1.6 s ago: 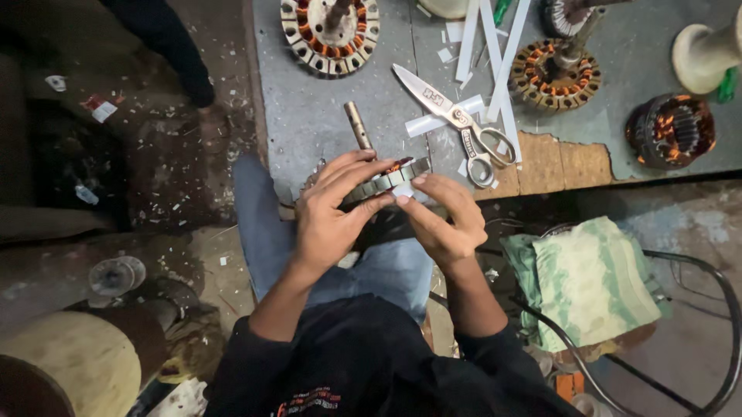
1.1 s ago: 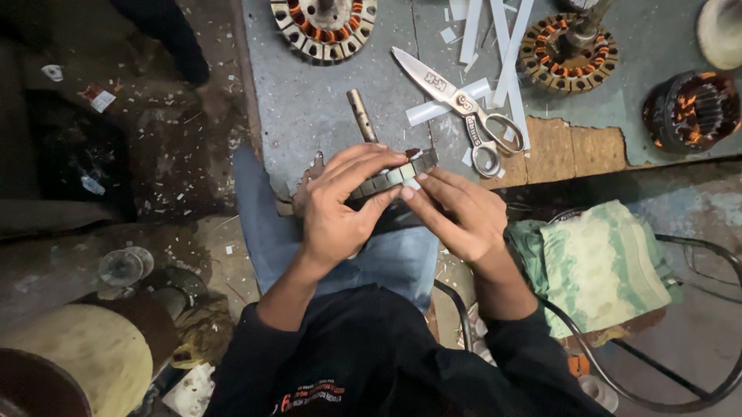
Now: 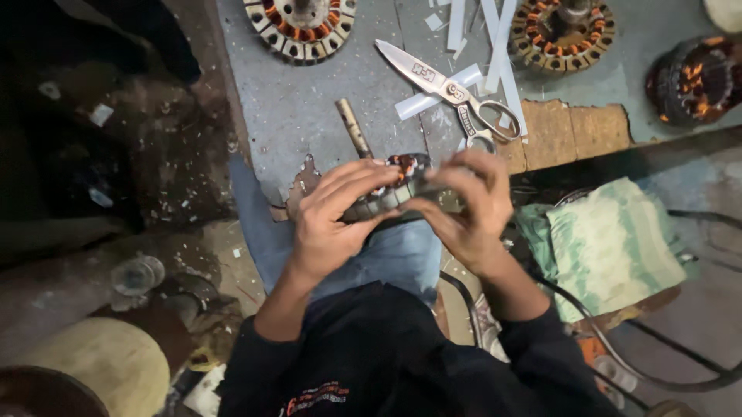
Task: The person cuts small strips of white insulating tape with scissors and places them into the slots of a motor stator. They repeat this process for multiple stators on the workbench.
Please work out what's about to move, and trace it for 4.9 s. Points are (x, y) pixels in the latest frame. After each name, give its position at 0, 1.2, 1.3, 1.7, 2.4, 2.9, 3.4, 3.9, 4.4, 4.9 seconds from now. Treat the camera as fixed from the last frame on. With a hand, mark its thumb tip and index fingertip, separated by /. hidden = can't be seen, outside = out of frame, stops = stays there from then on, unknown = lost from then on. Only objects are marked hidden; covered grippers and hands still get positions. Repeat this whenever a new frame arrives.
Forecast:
dark grey stator with copper windings and shaft: (383, 192) (336, 102) (332, 99) (332, 99) (332, 99) (332, 99) (332, 99) (332, 99) (322, 128) (320, 121)
large steel scissors: (453, 94) (468, 88) (475, 83) (568, 80) (421, 226) (440, 195) (458, 91) stops
short white insulating strip: (422, 102) (422, 102) (422, 102) (462, 116) (439, 167) (431, 137) stops
small white insulation piece: hidden hidden hidden hidden hidden (396, 176) (423, 201) (456, 193) (447, 181) hidden
left hand: (399, 208)/(392, 171) (357, 119)/(355, 96) (389, 127)/(334, 91) (431, 203)/(423, 142) (395, 180)/(389, 157) (397, 179)/(394, 159) (413, 208)/(412, 196) (373, 122)/(358, 82) (360, 129)/(366, 108) (360, 137)/(357, 116)
right hand: (407, 195)/(434, 164) (512, 155)/(508, 108) (506, 143)/(507, 97) (575, 150)/(620, 89) (413, 288)/(414, 226) (421, 239)/(446, 187) (430, 205)/(432, 193) (459, 192)/(459, 191) (458, 180)/(458, 172) (384, 137)/(378, 125)

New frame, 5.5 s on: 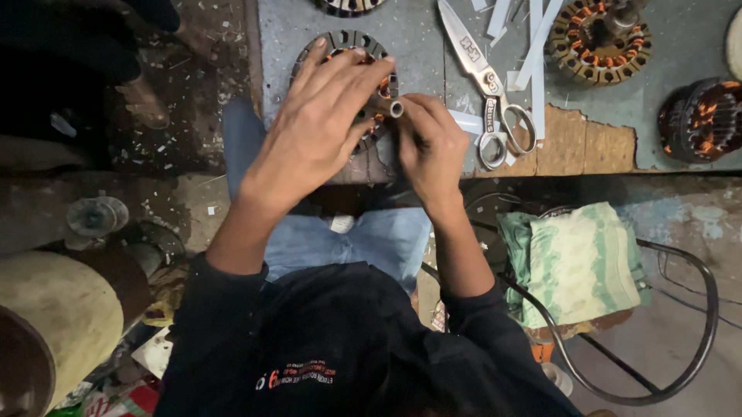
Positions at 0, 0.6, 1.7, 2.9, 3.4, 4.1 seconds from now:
large steel scissors: (488, 82) (488, 82) (533, 91) (418, 200) (445, 187) (475, 63)
short white insulating strip: (466, 122) (466, 122) (458, 179) (452, 145) (458, 134) (458, 134)
small white insulation piece: hidden hidden hidden hidden (413, 158) (433, 188)
left hand: (378, 122)/(390, 64) (374, 104)/(388, 61) (415, 187)/(431, 157) (416, 156)/(411, 131) (415, 161)/(415, 142) (417, 194)/(424, 184)
right hand: (404, 115)/(402, 99) (397, 116)/(400, 101) (535, 150)/(576, 102) (406, 261)/(415, 198) (422, 234)/(444, 186) (431, 188)/(432, 179)

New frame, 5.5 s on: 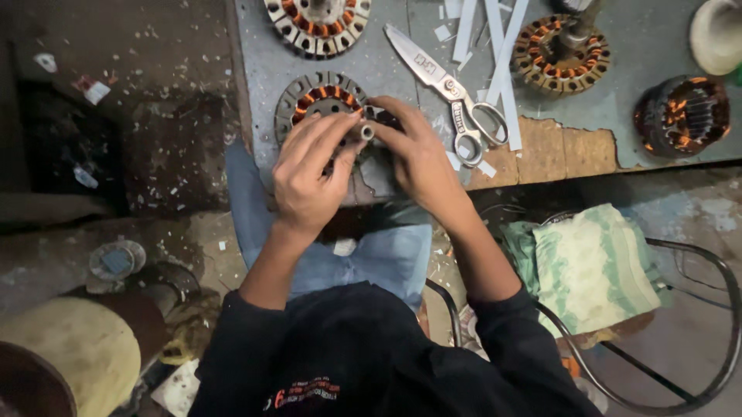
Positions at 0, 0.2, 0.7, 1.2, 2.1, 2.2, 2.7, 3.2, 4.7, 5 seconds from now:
dark grey stator with copper windings and shaft: (325, 123) (327, 123) (371, 135) (347, 120) (350, 110) (349, 101) (364, 84) (345, 86) (385, 21) (385, 21)
large steel scissors: (452, 90) (452, 90) (452, 90) (458, 92) (551, 251) (538, 269) (528, 285) (480, 279) (519, 65) (521, 63)
left hand: (356, 141)/(351, 117) (348, 147)/(349, 127) (319, 110)/(331, 78) (343, 126)/(320, 91) (343, 117)/(323, 81) (342, 109)/(321, 74) (349, 99)/(337, 66) (336, 96)/(316, 62) (297, 120)/(274, 93) (287, 99)/(267, 90)
right hand: (394, 152)/(371, 122) (425, 159)/(422, 128) (344, 187)/(430, 97) (477, 173)/(474, 116) (522, 270)/(554, 253) (513, 290)/(543, 274) (502, 316)/(539, 297) (459, 302)/(486, 285) (519, 126)/(525, 109) (508, 148)/(516, 120)

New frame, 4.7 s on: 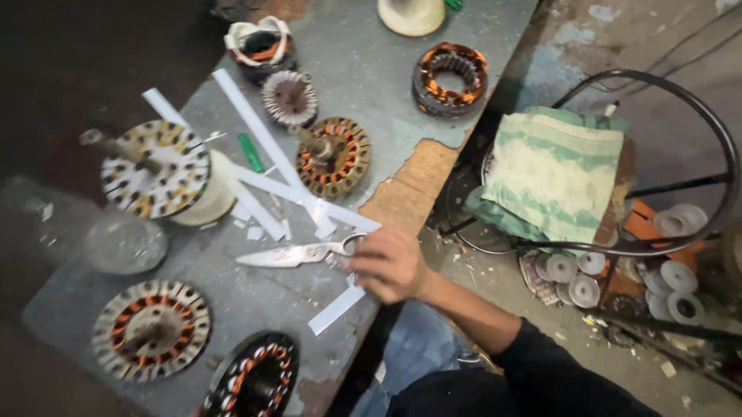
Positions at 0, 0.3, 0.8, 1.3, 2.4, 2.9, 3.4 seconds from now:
large steel scissors: (313, 253) (319, 236) (313, 228) (289, 221) (308, 313) stops
clear plastic water bottle: (116, 243) (116, 243) (116, 243) (116, 243) (116, 243) (116, 243) outside
left hand: (242, 389)/(212, 386) (229, 356)/(213, 359) (228, 373)/(217, 394) outside outside outside outside
right hand: (358, 273)/(349, 263) (367, 295)/(355, 264) (368, 282)/(353, 258) (360, 218)/(343, 205) (355, 249)/(339, 248) outside unknown

